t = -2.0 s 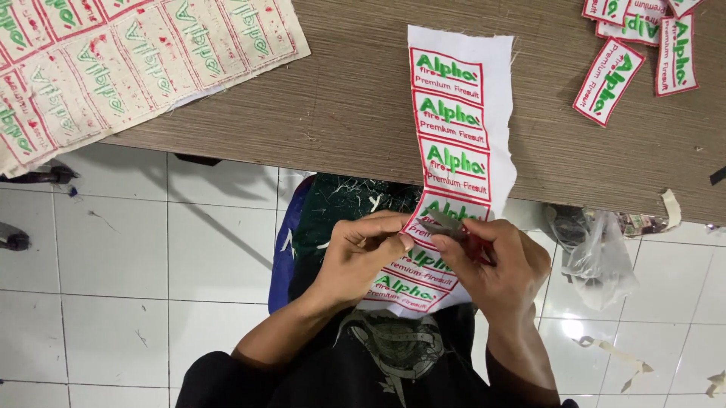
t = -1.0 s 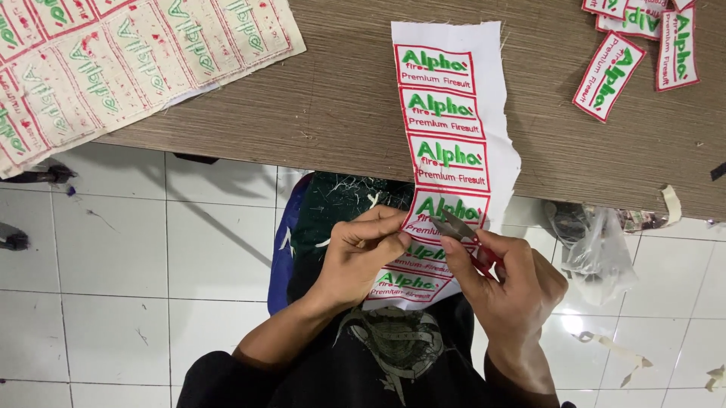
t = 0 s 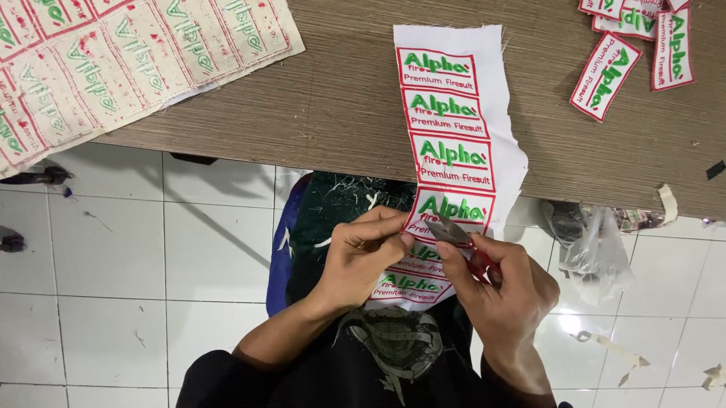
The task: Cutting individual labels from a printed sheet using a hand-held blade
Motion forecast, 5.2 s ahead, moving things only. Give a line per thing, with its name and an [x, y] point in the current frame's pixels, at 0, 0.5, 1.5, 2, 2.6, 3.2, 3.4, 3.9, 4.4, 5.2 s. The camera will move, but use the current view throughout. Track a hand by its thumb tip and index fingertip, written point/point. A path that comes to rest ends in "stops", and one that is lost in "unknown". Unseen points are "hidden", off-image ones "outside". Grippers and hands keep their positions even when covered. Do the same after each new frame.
white fabric strip of embroidered Alpha labels: [458, 186] [457, 185] [467, 188] [476, 196] [474, 194] [472, 194] [471, 195] [470, 200] [471, 208] [473, 210]
left hand: [409, 238]/[419, 217] [410, 237]/[420, 215] [413, 233]/[421, 210] [418, 248]/[428, 226] [417, 241]/[425, 218] [418, 244]/[428, 224] [417, 241]/[425, 219] [413, 243]/[421, 219] [414, 246]/[424, 224] [416, 249]/[407, 179]

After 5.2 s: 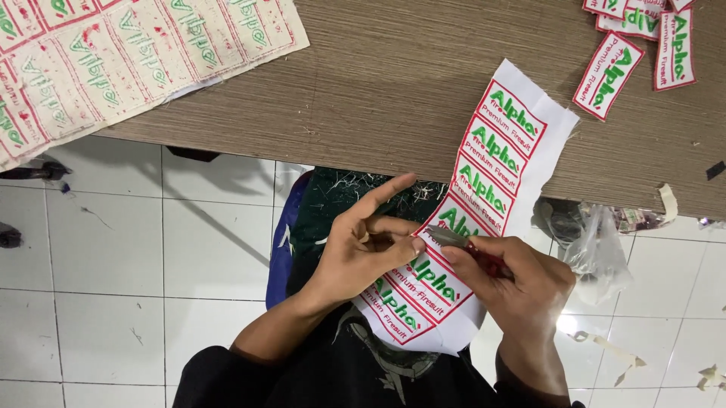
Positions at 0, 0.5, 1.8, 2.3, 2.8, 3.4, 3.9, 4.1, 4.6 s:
white fabric strip of embroidered Alpha labels: [478, 207] [478, 207] [451, 186] [428, 155] [447, 161] [441, 179] [465, 206] [465, 203] [463, 218]
red-handled thread snips: [468, 246] [468, 244] [517, 260] [525, 219] [455, 215] [482, 206] [478, 196] [475, 192] [474, 221]
left hand: [420, 246]/[411, 176] [421, 244]/[411, 187] [429, 245]/[416, 203] [406, 201]/[409, 188] [413, 215]/[428, 190] [423, 225]/[422, 182] [423, 219]/[430, 180] [424, 222]/[432, 183] [418, 222]/[423, 190]
right hand: [450, 250]/[477, 244] [452, 250]/[476, 243] [459, 246]/[509, 248] [527, 231]/[531, 219] [433, 219]/[459, 206] [455, 175]/[464, 171] [473, 195]/[479, 171] [469, 195]/[475, 172] [461, 223]/[470, 202]

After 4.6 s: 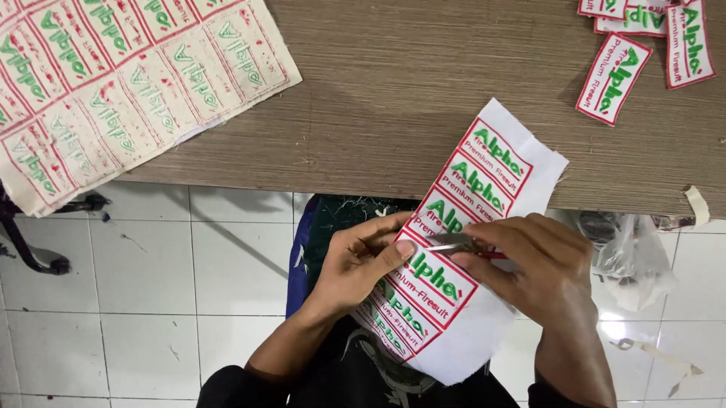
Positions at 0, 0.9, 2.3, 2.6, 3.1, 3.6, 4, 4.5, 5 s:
white fabric strip of embroidered Alpha labels: [459, 241] [451, 244] [447, 246] [436, 210] [432, 185] [421, 178] [423, 189] [411, 189] [413, 203]
red-handled thread snips: [470, 245] [467, 258] [544, 250] [486, 252] [498, 243] [509, 233] [483, 225] [501, 220] [485, 235]
left hand: [413, 248]/[419, 213] [421, 257]/[427, 240] [418, 254]/[378, 238] [388, 216]/[399, 227] [418, 249]/[418, 228] [411, 237]/[403, 198] [423, 247]/[406, 197] [418, 253]/[410, 218] [413, 253]/[415, 234]
right hand: [457, 247]/[464, 226] [451, 258]/[469, 247] [506, 276]/[550, 238] [434, 260]/[455, 234] [475, 221]/[466, 230] [503, 249]/[518, 227] [452, 219]/[470, 217] [507, 222]/[510, 209] [471, 236]/[482, 222]

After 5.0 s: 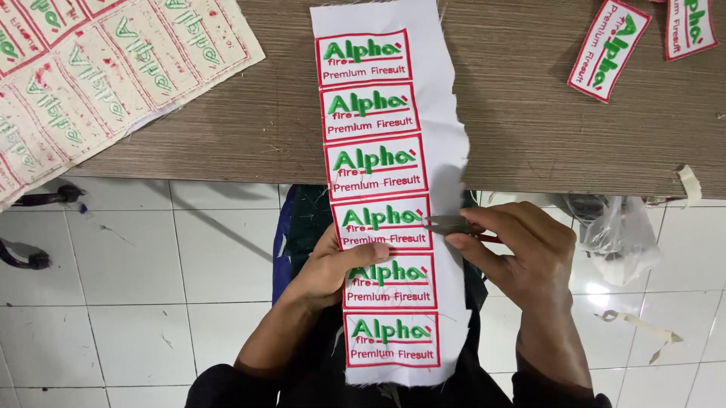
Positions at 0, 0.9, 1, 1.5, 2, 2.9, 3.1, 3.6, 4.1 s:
white fabric strip of embroidered Alpha labels: [392, 194] [398, 202] [397, 201] [395, 203] [403, 216] [393, 218] stops
red-handled thread snips: [468, 228] [484, 237] [479, 233] [471, 232] [470, 239] [464, 248] [468, 247] [469, 250] [462, 257]
left hand: [393, 248]/[395, 227] [386, 260]/[391, 227] [388, 260]/[395, 232] [389, 262]/[397, 234] [397, 269]/[406, 247] [386, 270]/[396, 254] [381, 274]/[390, 254] [380, 273]/[386, 248] [383, 271]/[387, 259]
right hand: [455, 228]/[466, 213] [465, 240]/[483, 229] [464, 241]/[488, 220] [449, 234]/[476, 221] [449, 241]/[465, 220] [443, 250]/[474, 245] [444, 254]/[469, 236] [449, 258]/[480, 238] [434, 261]/[469, 249]

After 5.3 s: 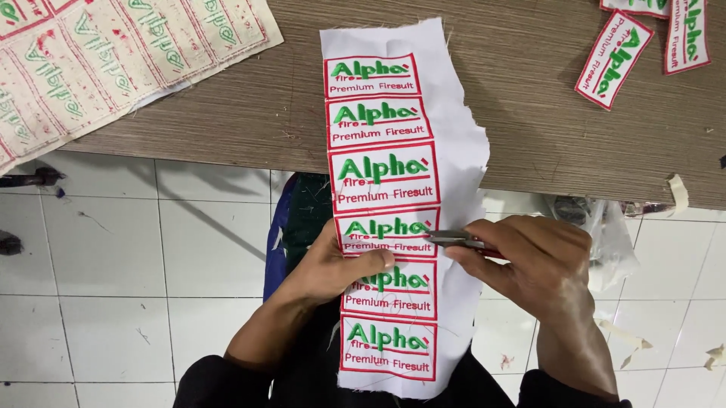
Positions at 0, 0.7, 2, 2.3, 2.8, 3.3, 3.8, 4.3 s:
white fabric strip of embroidered Alpha labels: [400, 207] [401, 207] [401, 176] [416, 151] [396, 131] [425, 160] [431, 171] [438, 176]
red-handled thread snips: [470, 240] [477, 265] [477, 234] [495, 219] [449, 213] [442, 207] [427, 205] [431, 209]
left hand: [393, 261]/[396, 234] [389, 263]/[401, 228] [321, 193]/[403, 216] [395, 222]/[396, 205] [390, 200]/[393, 178] [381, 199]/[389, 172] [387, 209]/[392, 172] [394, 202]/[403, 190]
right hand: [447, 246]/[473, 236] [457, 269]/[482, 252] [418, 231]/[467, 226] [454, 194]/[498, 204] [446, 229]/[456, 212] [427, 218]/[446, 193] [409, 209]/[431, 194] [414, 209]/[436, 199]

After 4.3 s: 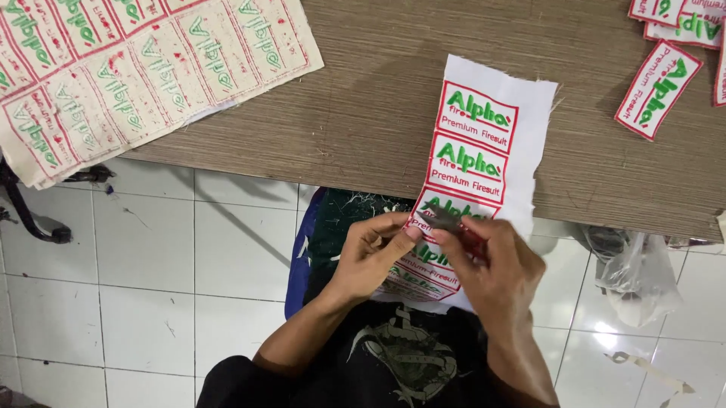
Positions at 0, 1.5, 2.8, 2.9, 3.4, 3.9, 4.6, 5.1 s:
white fabric strip of embroidered Alpha labels: [468, 201] [475, 217] [465, 215] [463, 214] [470, 228] [478, 237] [472, 240] [477, 250]
red-handled thread snips: [459, 232] [469, 247] [479, 252] [476, 251] [483, 241] [491, 245] [482, 247] [485, 256]
left hand: [422, 224]/[432, 212] [425, 231]/[438, 227] [415, 239]/[423, 217] [414, 240]/[422, 216] [419, 250]/[430, 218] [428, 253]/[437, 221] [427, 263]/[440, 233] [432, 261]/[439, 223]
right hand: [442, 232]/[465, 222] [446, 247]/[472, 235] [455, 254]/[486, 248] [454, 256]/[484, 248] [466, 248]/[488, 234] [474, 249]/[491, 228] [465, 250]/[482, 231] [473, 257]/[486, 246]

